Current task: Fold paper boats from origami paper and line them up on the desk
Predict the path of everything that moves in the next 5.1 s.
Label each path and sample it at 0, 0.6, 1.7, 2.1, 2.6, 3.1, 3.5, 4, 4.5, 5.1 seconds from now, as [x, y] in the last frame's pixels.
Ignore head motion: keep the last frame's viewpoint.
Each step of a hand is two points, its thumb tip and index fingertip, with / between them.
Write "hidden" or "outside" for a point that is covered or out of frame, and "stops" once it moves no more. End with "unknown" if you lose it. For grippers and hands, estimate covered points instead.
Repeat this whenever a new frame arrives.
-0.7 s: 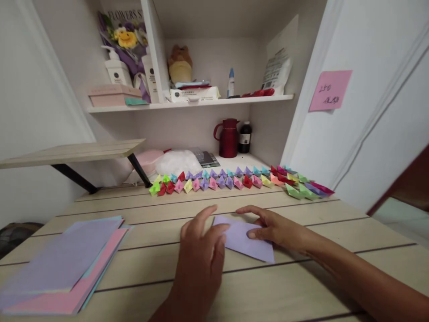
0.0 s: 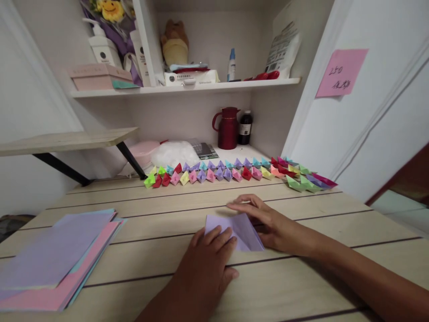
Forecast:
folded purple origami paper: [236, 233] [228, 235] [225, 234] [224, 233] [224, 233] [226, 234] [223, 233] [224, 232] stops
left hand: [239, 274]/[241, 241] [241, 285]/[237, 250] [227, 269]/[238, 243] [229, 269]/[237, 244] [218, 269]/[238, 238] [231, 264]/[239, 246] [236, 263]/[240, 251] [234, 266]/[240, 250] [231, 274]/[239, 247] [228, 267]/[239, 248]
right hand: [254, 236]/[232, 214] [240, 232]/[250, 236] [236, 228]/[246, 228] [233, 224]/[242, 224] [233, 225]/[242, 224] [233, 225]/[242, 224] [232, 224]/[244, 225] [233, 220]/[240, 214] [236, 231]/[232, 203] [250, 205]/[242, 194]

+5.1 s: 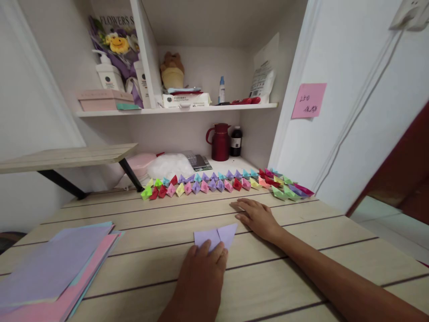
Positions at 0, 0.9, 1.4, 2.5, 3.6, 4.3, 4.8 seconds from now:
folded purple origami paper: [216, 237] [219, 232] [214, 222] [239, 254] [254, 252] [240, 244] [230, 242]
left hand: [220, 272]/[230, 255] [215, 265]/[225, 248] [214, 243]/[215, 229] [221, 240]/[216, 244] [207, 245]/[224, 241] [234, 280]/[237, 254] [232, 281]/[234, 252]
right hand: [240, 215]/[233, 204] [233, 234]/[238, 228] [228, 228]/[237, 225] [226, 236]/[229, 235] [240, 242]/[247, 245] [257, 242]/[235, 223] [249, 253]/[238, 248]

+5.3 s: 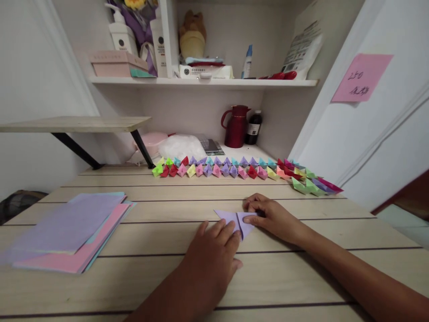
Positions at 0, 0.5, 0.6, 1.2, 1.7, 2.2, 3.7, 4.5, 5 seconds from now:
folded purple origami paper: [237, 222] [235, 222] [235, 221] [239, 221] [236, 220] [238, 222] [231, 204] [242, 218] [244, 215]
left hand: [244, 265]/[245, 236] [235, 255]/[246, 228] [235, 256]/[248, 229] [234, 258]/[245, 237] [236, 255]/[245, 236] [233, 257]/[246, 239] [228, 213]/[224, 208] [227, 218]/[227, 222] [223, 209]/[225, 209]
right hand: [245, 219]/[253, 221] [246, 219]/[254, 220] [246, 219]/[254, 220] [259, 201]/[257, 196] [249, 222]/[242, 197] [253, 205]/[247, 205] [242, 213]/[248, 215] [244, 219]/[250, 225] [245, 215]/[248, 221]

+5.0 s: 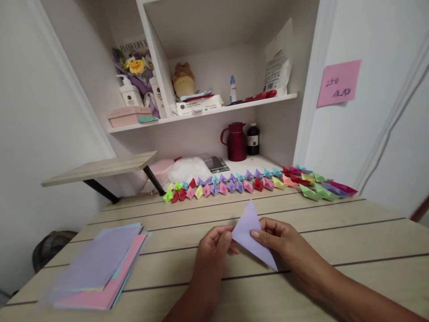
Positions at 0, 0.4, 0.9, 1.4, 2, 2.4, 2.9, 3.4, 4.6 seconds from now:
folded purple origami paper: [251, 234] [248, 237] [249, 246] [242, 238] [246, 243] [246, 242] [246, 243] [249, 243] [264, 263]
left hand: [231, 231]/[234, 230] [234, 236]/[235, 251] [235, 238]/[235, 258] [233, 234]/[232, 250] [233, 234]/[233, 251] [233, 234]/[232, 252] [233, 234]/[237, 248] [235, 236]/[235, 251] [241, 254]/[247, 237]
right hand: [251, 235]/[258, 240] [250, 234]/[257, 245] [267, 238]/[245, 221] [262, 262]/[240, 225] [265, 253]/[243, 215] [263, 252]/[243, 217] [258, 254]/[242, 215] [256, 253]/[245, 216] [258, 258]/[259, 254]

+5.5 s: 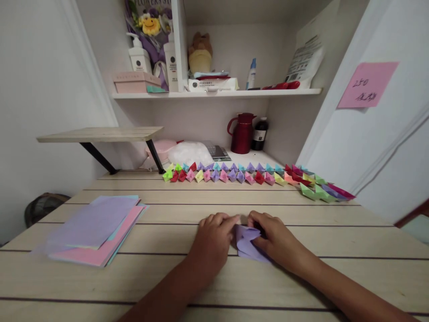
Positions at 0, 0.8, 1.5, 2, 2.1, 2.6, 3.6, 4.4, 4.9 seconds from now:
folded purple origami paper: [249, 243] [253, 250] [250, 251] [254, 251] [252, 249] [246, 242] [248, 243] [252, 244] [255, 244]
left hand: [229, 235]/[241, 220] [235, 238]/[242, 225] [231, 240]/[247, 237] [231, 234]/[245, 231] [228, 234]/[241, 231] [240, 250]/[250, 241] [249, 261]/[248, 232] [246, 258]/[247, 241] [243, 245]/[246, 243]
right hand: [258, 238]/[253, 234] [261, 236]/[252, 238] [267, 244]/[248, 241] [269, 245]/[253, 242] [263, 240]/[250, 239] [263, 239]/[243, 229] [264, 239]/[251, 235] [270, 245]/[260, 241] [258, 232]/[259, 235]

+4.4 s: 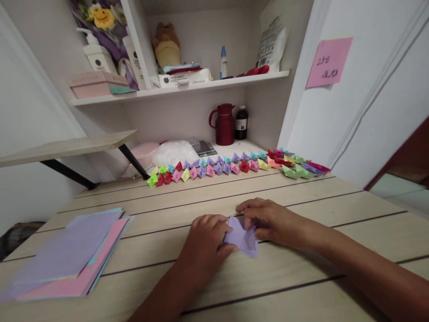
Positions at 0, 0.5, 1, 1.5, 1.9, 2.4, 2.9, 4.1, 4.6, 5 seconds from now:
left hand: [237, 252]/[236, 234] [232, 240]/[235, 236] [220, 236]/[230, 226] [222, 245]/[237, 235] [225, 248]/[239, 240] [223, 266]/[239, 237] [227, 262]/[239, 236] [236, 241]/[240, 222] [233, 239]/[239, 223] [231, 239]/[239, 223]
right hand: [258, 233]/[248, 232] [245, 223]/[248, 226] [244, 224]/[248, 224] [243, 225]/[247, 223] [248, 225]/[240, 213] [251, 205]/[253, 208] [247, 228]/[240, 230] [245, 224]/[240, 220] [246, 214]/[244, 209] [255, 221]/[238, 209]

